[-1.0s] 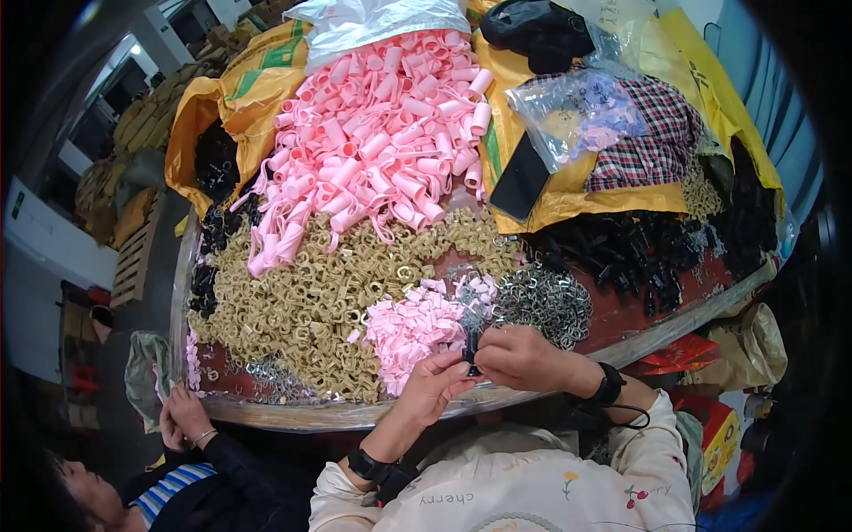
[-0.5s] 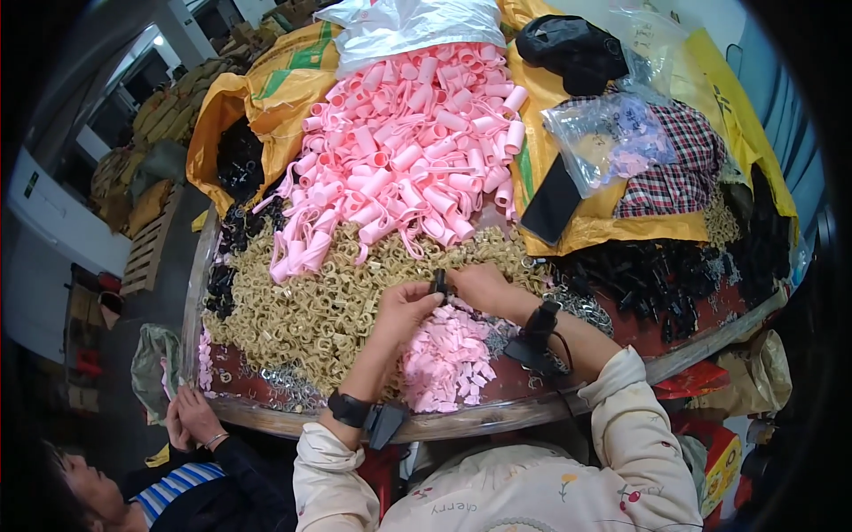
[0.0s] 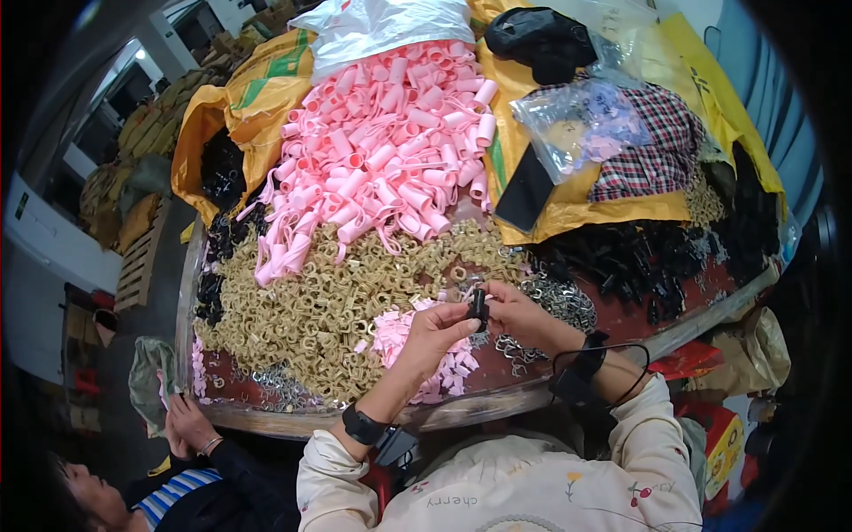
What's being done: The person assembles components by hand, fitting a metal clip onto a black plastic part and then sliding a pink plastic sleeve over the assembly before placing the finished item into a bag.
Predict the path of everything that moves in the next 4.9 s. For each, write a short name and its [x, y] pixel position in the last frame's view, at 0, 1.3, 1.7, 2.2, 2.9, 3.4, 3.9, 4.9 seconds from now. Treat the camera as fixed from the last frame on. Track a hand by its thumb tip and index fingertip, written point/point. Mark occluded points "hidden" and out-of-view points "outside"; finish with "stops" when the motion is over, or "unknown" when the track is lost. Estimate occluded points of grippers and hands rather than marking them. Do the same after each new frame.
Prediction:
black plastic part: [478, 309] [491, 337] [486, 353] [428, 324] [463, 342] [463, 316] [410, 227] [509, 336]
tan plastic ring clip: hidden [511, 337] [489, 350] [417, 333] [467, 354] [462, 326] hidden hidden
pink plastic sleeve: hidden hidden hidden hidden hidden hidden [438, 223] [514, 339]
left hand: [473, 325]/[475, 308] [478, 349]/[483, 338] [478, 355]/[484, 344] [433, 336]/[427, 322] [462, 356]/[465, 342] [459, 320]/[467, 309] [409, 231]/[403, 226] [493, 329]/[499, 320]
right hand: [479, 305]/[479, 306] [516, 338]/[516, 331] [493, 346]/[493, 338] [478, 368]/[479, 362] [476, 350]/[477, 343] [475, 325]/[471, 314] [443, 229]/[447, 218] [512, 360]/[507, 330]

